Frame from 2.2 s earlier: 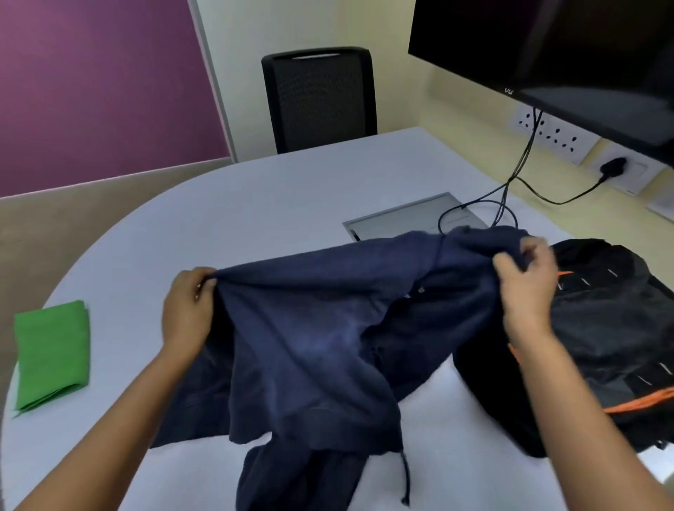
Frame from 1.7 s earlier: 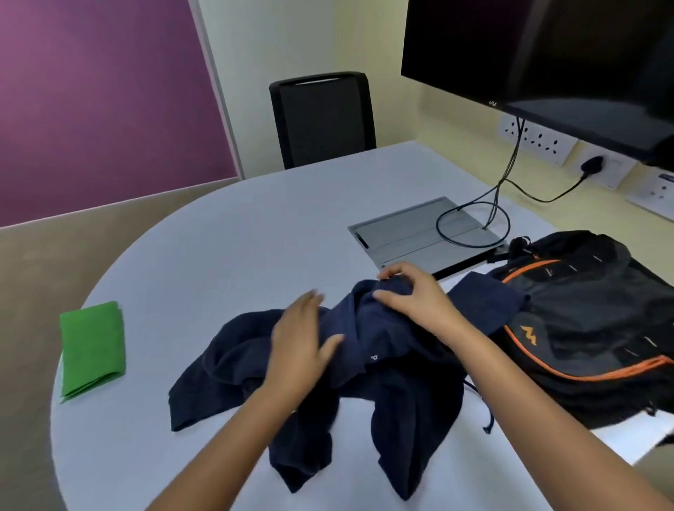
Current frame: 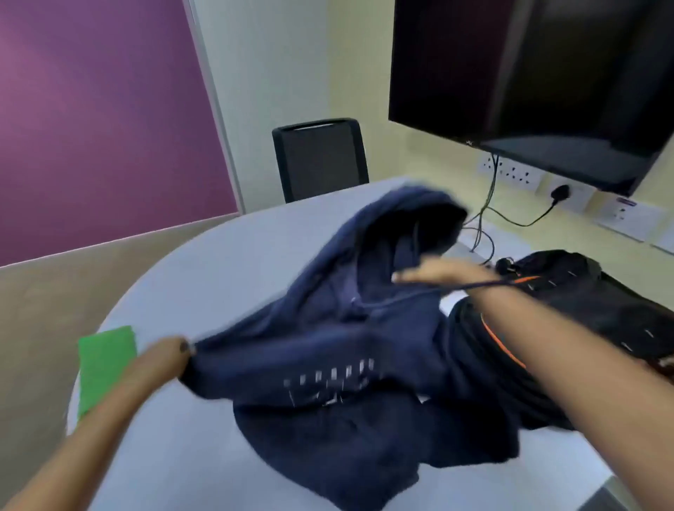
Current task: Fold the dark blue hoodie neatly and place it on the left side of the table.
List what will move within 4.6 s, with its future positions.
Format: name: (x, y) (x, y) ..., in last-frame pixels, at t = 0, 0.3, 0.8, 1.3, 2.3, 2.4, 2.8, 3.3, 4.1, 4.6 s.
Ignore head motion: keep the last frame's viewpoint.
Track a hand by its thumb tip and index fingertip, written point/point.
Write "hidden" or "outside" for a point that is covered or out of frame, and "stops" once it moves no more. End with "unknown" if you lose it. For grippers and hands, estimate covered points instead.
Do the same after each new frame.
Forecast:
dark blue hoodie: (353, 358) (344, 422) (346, 423) (321, 280) (321, 293) (318, 275) (316, 160) (321, 139) (323, 234) (344, 281)
left hand: (181, 337)/(178, 341) (217, 432)/(215, 429) (265, 414)/(254, 420) (211, 236)/(219, 229) (209, 177)/(206, 187) (195, 139)/(195, 146) outside/(166, 19) outside (200, 107)/(211, 127) (302, 193)/(313, 198)
right hand: (383, 288)/(403, 296) (410, 400)/(428, 411) (412, 384)/(407, 387) (437, 235)/(422, 220) (445, 171)/(440, 178) (453, 132)/(448, 142) (505, 2)/(495, 15) outside (491, 88)/(481, 107) (377, 182)/(380, 193)

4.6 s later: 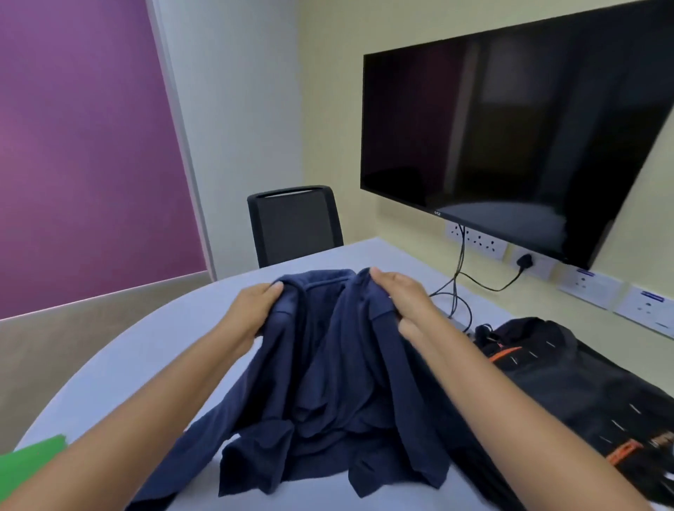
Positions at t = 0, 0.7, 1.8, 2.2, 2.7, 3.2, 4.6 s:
dark blue hoodie: (332, 385) (312, 438) (341, 291) (347, 296) (335, 337) (337, 228) (250, 367)
left hand: (284, 286)/(296, 290) (327, 348)/(326, 340) (271, 346)/(284, 339) (348, 372)/(342, 347) (183, 306)/(186, 307) (103, 202)/(103, 202) (175, 422)/(166, 432)
right hand: (363, 273)/(366, 285) (322, 333)/(318, 305) (388, 62)/(401, 59) (395, 23)/(409, 19) (454, 125)/(467, 128) (440, 63)/(448, 63) (409, 357)/(408, 348)

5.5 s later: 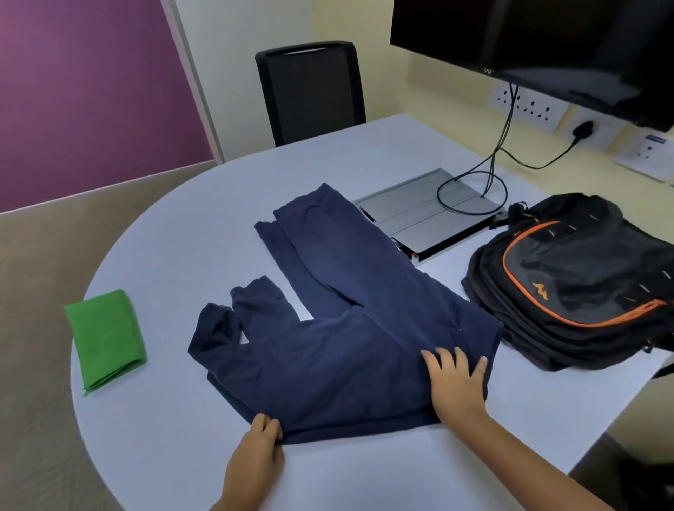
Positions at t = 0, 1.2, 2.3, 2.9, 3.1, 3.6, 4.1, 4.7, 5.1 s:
dark blue hoodie: (363, 337) (352, 330) (346, 341) (349, 346) (349, 332) (353, 337) (357, 335) (357, 330) (370, 320)
left hand: (271, 442)/(276, 441) (308, 255)/(310, 265) (265, 230)/(266, 227) (255, 255)/(255, 254) (216, 310)/(213, 305) (269, 391)/(272, 423) (274, 372)/(290, 379) (238, 354)/(242, 351) (321, 342)/(318, 320)
right hand: (437, 375)/(427, 342) (357, 292)/(358, 283) (332, 301)/(336, 300) (335, 312)/(338, 296) (357, 346)/(362, 328) (351, 381)/(362, 364) (358, 409)/(358, 369) (392, 438)/(366, 409) (281, 329)/(301, 265)

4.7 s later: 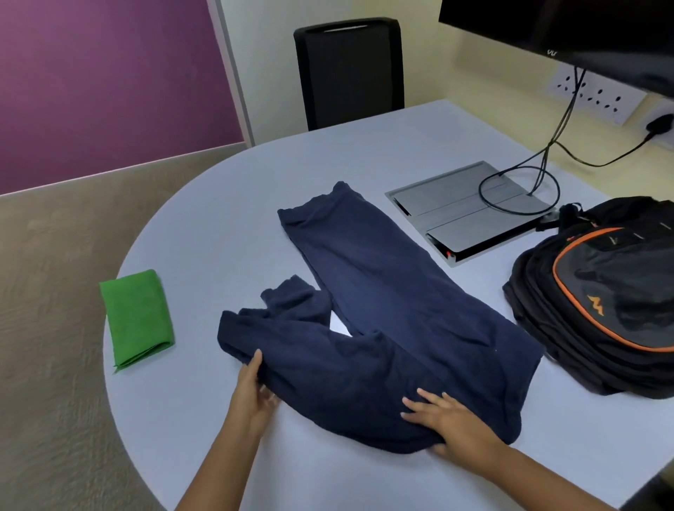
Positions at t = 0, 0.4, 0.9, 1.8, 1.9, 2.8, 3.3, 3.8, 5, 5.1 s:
dark blue hoodie: (390, 332) (410, 327) (389, 352) (374, 328) (372, 332) (393, 303) (397, 305) (391, 318) (389, 318) (388, 295)
left hand: (266, 347)/(268, 343) (353, 344)/(351, 320) (293, 316)/(298, 338) (158, 299)/(186, 301) (164, 309)/(172, 310) (345, 194)/(335, 188) (353, 322)/(348, 299) (356, 356)/(347, 321) (343, 206)/(349, 213) (331, 182)/(340, 184)
right hand: (421, 450)/(394, 415) (315, 329)/(339, 262) (351, 311)/(363, 318) (168, 317)/(174, 305) (194, 313)/(196, 298) (400, 330)/(414, 304) (360, 355)/(373, 335) (380, 412)/(377, 347) (389, 303)/(390, 295) (397, 280)/(398, 267)

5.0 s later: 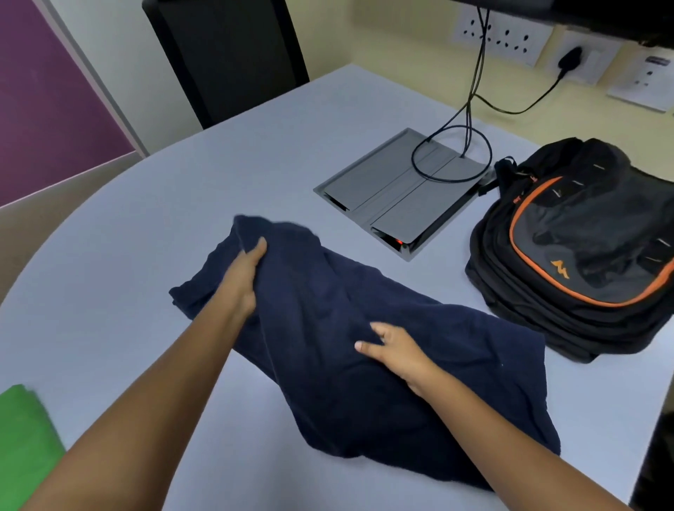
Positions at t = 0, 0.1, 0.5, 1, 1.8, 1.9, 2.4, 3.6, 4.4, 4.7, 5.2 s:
dark blue hoodie: (358, 358) (350, 333) (345, 335) (358, 337) (377, 358) (378, 360) (382, 353) (354, 375) (347, 366) (341, 359) (329, 350)
left hand: (264, 232)/(275, 235) (238, 207)/(252, 204) (251, 267)/(231, 255) (382, 410)/(359, 351) (497, 505)/(459, 443) outside/(469, 450) (486, 459)/(473, 434) outside/(366, 444) (318, 433)/(337, 441) (310, 428)/(329, 446) (426, 429)/(399, 386)
right hand: (353, 339)/(352, 325) (356, 309)/(353, 292) (356, 308)/(364, 275) (395, 388)/(402, 361) (496, 352)/(496, 318) (494, 346)/(496, 315) (500, 352)/(495, 309) (485, 419)/(438, 395) (441, 369)/(478, 369) (422, 338)/(447, 358) (429, 349)/(404, 333)

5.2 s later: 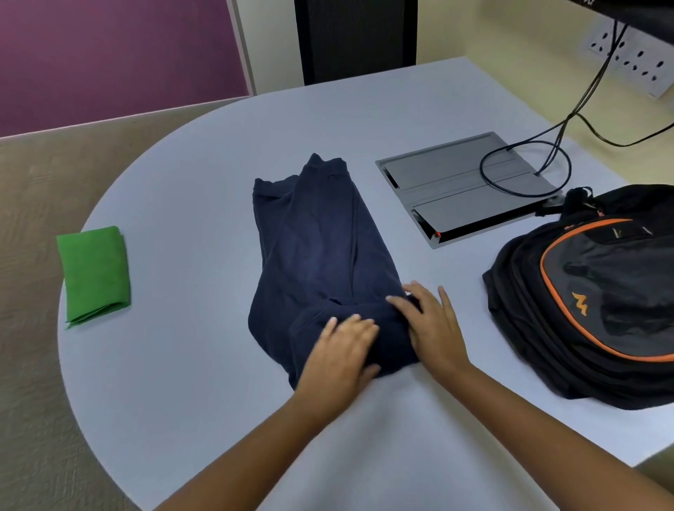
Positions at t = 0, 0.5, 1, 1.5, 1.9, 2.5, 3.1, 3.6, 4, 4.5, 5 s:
dark blue hoodie: (326, 279) (330, 281) (326, 283) (336, 337) (336, 308) (329, 290) (329, 286) (331, 296) (327, 299) (325, 299) (322, 294)
left hand: (378, 369)/(370, 328) (364, 390)/(354, 312) (319, 364)/(336, 325) (292, 404)/(316, 387) (281, 311)/(279, 281) (338, 320)/(332, 289) (341, 312)/(332, 283) (323, 394)/(320, 320) (291, 410)/(287, 335) (295, 422)/(299, 325) (285, 367)/(306, 310)
right hand: (410, 315)/(394, 293) (384, 368)/(383, 299) (422, 344)/(389, 314) (413, 387)/(391, 371) (395, 303)/(390, 300) (350, 316)/(354, 297) (349, 306)/(347, 286) (355, 352)/(358, 308) (372, 398)/(372, 311) (354, 400)/(350, 323) (350, 358)/(338, 300)

